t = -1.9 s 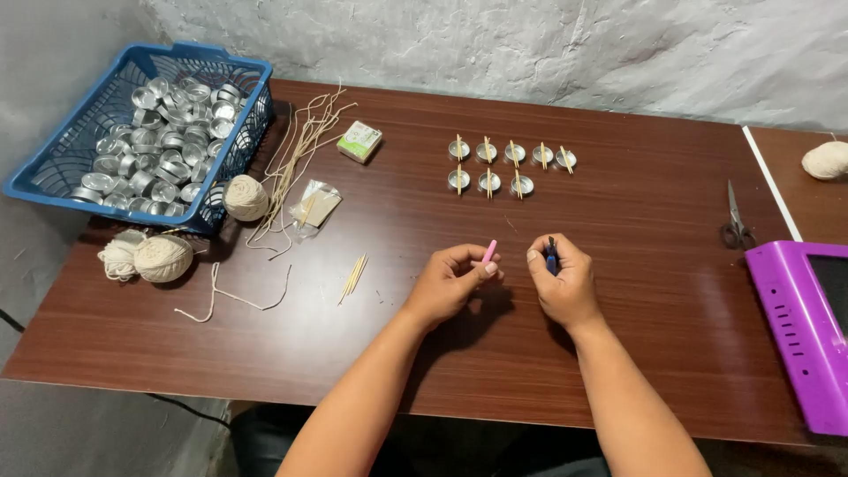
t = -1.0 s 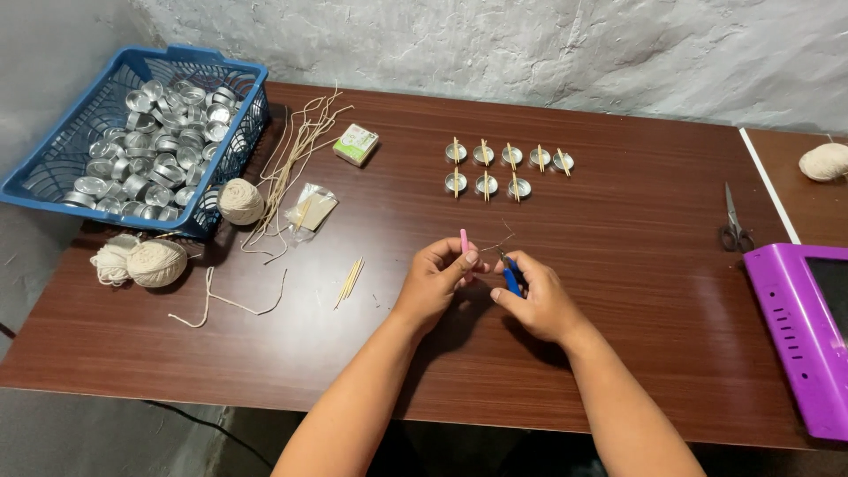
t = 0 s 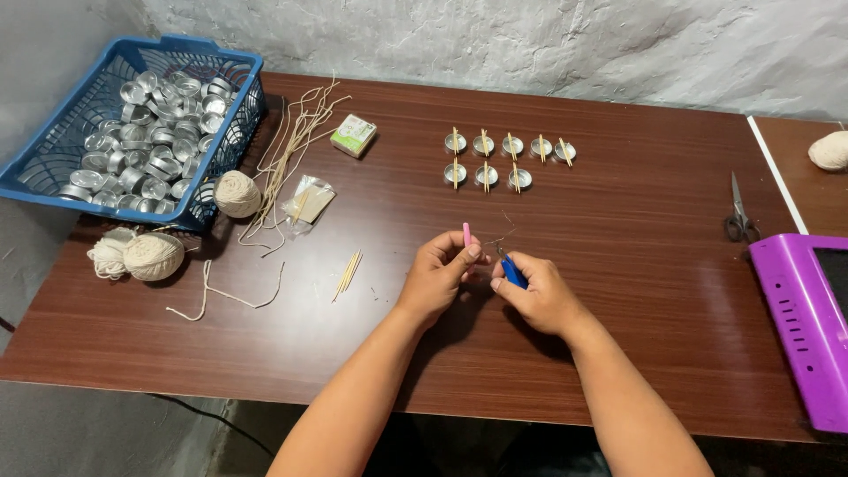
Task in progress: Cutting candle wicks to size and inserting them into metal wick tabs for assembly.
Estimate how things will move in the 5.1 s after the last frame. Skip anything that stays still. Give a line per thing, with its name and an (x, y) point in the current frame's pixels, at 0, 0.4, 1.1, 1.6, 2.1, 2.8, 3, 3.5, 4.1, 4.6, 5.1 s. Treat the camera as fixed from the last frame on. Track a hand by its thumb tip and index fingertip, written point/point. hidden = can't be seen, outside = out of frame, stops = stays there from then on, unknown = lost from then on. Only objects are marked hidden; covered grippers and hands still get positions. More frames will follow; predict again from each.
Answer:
pink hair clip: (466, 238) (464, 236) (469, 239) (469, 239) (452, 232) (461, 252) (468, 261) (465, 252) (482, 253) (484, 258) (490, 256)
blue-handled cutting pliers: (510, 269) (508, 271) (509, 271) (511, 272) (517, 272) (512, 283) (509, 286) (521, 270) (530, 258) stops
left hand: (481, 246)/(483, 244) (475, 243)/(478, 243) (483, 247)/(485, 245) (477, 249)/(478, 250) (452, 239)/(453, 238) (476, 276)/(484, 249) (481, 278)/(492, 258) (475, 270)/(477, 245) (487, 266)/(500, 255) (496, 275)/(497, 262) (496, 271)/(499, 261)
right hand: (495, 282)/(496, 280) (492, 287)/(493, 280) (494, 284)/(499, 286) (502, 281)/(518, 294) (510, 281)/(528, 289) (500, 299)/(520, 302) (496, 302)/(513, 305) (507, 285)/(516, 288) (506, 258)/(509, 243) (507, 264)/(510, 267) (513, 259)/(515, 263)

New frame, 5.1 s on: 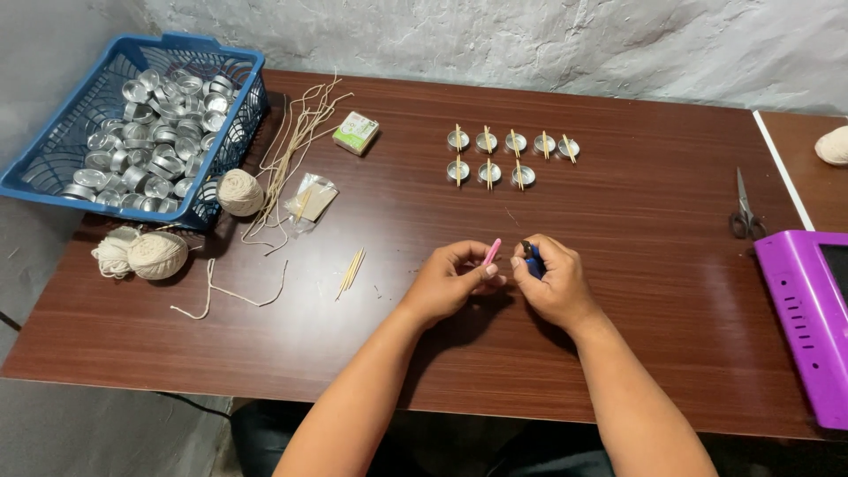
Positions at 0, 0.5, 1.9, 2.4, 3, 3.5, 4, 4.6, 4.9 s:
pink hair clip: (492, 253) (489, 252) (477, 245) (482, 247) (480, 246) (478, 246) (457, 243) stops
blue-handled cutting pliers: (533, 261) (533, 258) (509, 269) (508, 270) (508, 269) (510, 271) (510, 280) (521, 265) (533, 250)
left hand: (499, 268)/(501, 258) (503, 272)/(500, 255) (486, 243)/(489, 241) (490, 248)/(489, 244) (488, 245)/(487, 243) (487, 246)/(486, 244) (476, 273)/(483, 239) (478, 246)/(479, 232) (464, 248)/(480, 243)
right hand: (515, 256)/(517, 260) (515, 255)/(518, 258) (491, 280)/(495, 263) (492, 280)/(497, 273) (495, 281)/(501, 278) (499, 275)/(517, 286) (492, 294)/(507, 304) (502, 278)/(507, 285) (512, 258)/(512, 241)

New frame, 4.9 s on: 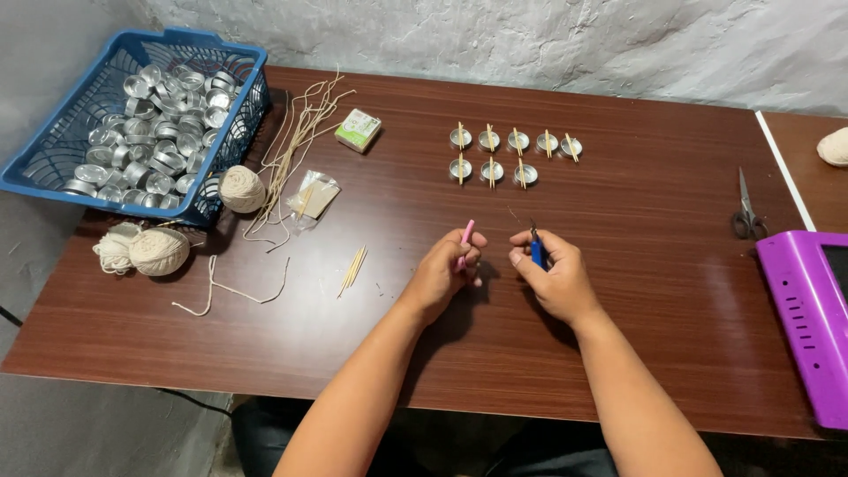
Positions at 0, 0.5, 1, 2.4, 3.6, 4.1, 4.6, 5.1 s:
pink hair clip: (465, 242) (480, 258) (492, 257) (494, 257) (493, 252) (483, 252) (481, 246) (487, 255)
blue-handled cutting pliers: (537, 249) (521, 266) (521, 268) (527, 265) (535, 260) (534, 262) (536, 260) (543, 255)
left hand: (468, 247)/(483, 241) (476, 260)/(494, 256) (489, 273)/(509, 267) (499, 271)/(502, 261) (506, 264)/(505, 253) (493, 262)/(499, 256) (486, 248)/(493, 253) (497, 262)/(496, 267)
right hand: (515, 257)/(515, 239) (495, 268)/(502, 254) (500, 259)/(502, 258) (506, 265)/(509, 263) (516, 261)/(519, 260) (515, 263)/(517, 262) (516, 261)/(518, 256) (526, 256)/(526, 251)

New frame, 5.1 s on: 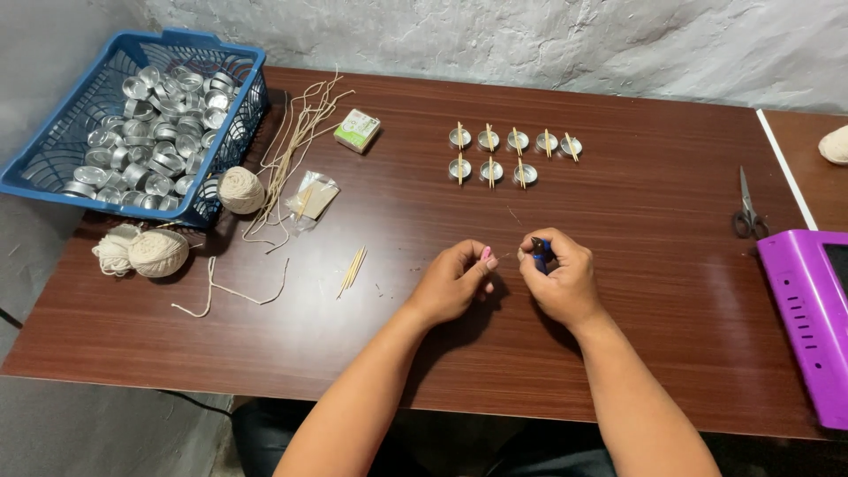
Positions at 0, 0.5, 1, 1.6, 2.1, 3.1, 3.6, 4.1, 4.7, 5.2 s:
pink hair clip: (486, 254) (468, 236) (469, 236) (466, 240) (476, 254) (467, 234) (543, 232) (699, 231) stops
blue-handled cutting pliers: (542, 254) (523, 260) (518, 259) (578, 241) (588, 271) stops
left hand: (496, 261)/(495, 266) (475, 235)/(480, 241) (479, 236)/(482, 243) (480, 244)/(476, 236) (498, 265)/(492, 248) (468, 238)/(476, 233) (493, 256)/(486, 228) (465, 241)/(467, 238) (467, 263)/(465, 264) (459, 265)/(459, 267)
right hand: (525, 255)/(525, 251) (502, 272)/(505, 252) (499, 274)/(502, 255) (567, 248)/(590, 233) (501, 258)/(493, 253) (515, 247)/(510, 233) (544, 239)/(538, 235) (699, 235)/(700, 230) stops

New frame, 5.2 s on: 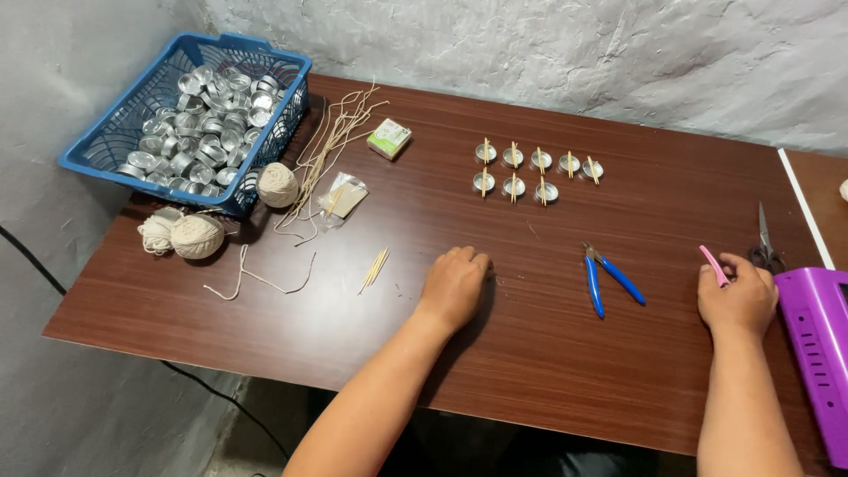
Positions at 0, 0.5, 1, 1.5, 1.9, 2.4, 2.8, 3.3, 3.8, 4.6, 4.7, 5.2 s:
length of white wick string: (253, 276) (253, 276) (253, 276) (253, 276) (253, 276) (282, 293) (267, 275) (446, 321) (480, 336) (503, 329) (505, 331) (523, 323)
left hand: (477, 272)/(477, 274) (492, 273)/(493, 267) (396, 260)/(384, 250) (365, 266)/(361, 271) (369, 265)/(370, 265) (279, 293)/(281, 285) (251, 278)/(254, 267) (435, 312)/(434, 319) (446, 342)/(452, 357) (421, 347)/(407, 372) (424, 352)/(407, 378) (405, 350)/(388, 375)
right hand: (710, 268)/(720, 257) (710, 271)/(720, 259) (708, 271)/(719, 259) (709, 271)/(720, 259) (708, 271)/(719, 258) (706, 270)/(719, 257) (711, 268)/(724, 254) (525, 321)/(515, 280) (519, 328)/(496, 338) (593, 297)/(579, 308) (598, 296)/(584, 307) (661, 281)/(647, 292)

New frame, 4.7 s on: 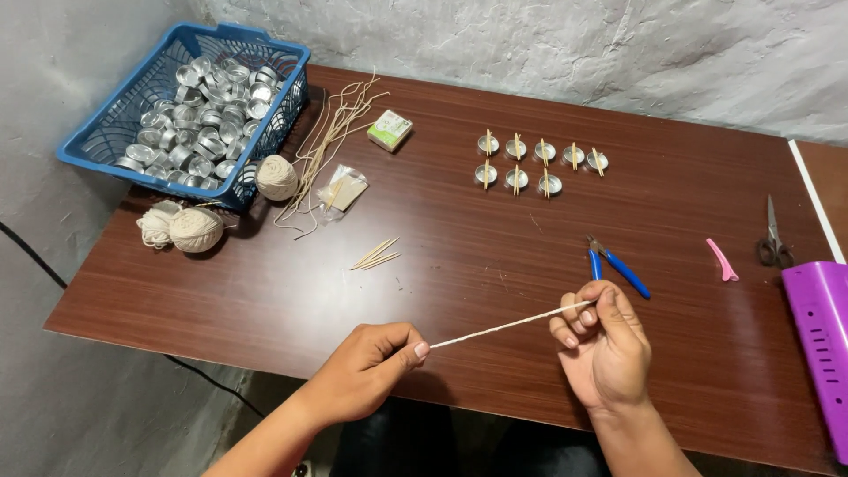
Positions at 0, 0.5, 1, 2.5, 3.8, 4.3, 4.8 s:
length of white wick string: (506, 325) (525, 316) (524, 326) hidden hidden hidden hidden
left hand: (424, 346)/(407, 371) (406, 343)/(388, 368) (399, 362)/(391, 381) (302, 145)/(304, 129) (289, 154)/(294, 162) (304, 136)/(296, 138) (315, 118)/(301, 124)
right hand: (602, 289)/(587, 300) (666, 273)/(652, 284) (665, 281)/(650, 290) (488, 336)/(484, 321) (476, 344)/(472, 324) stops

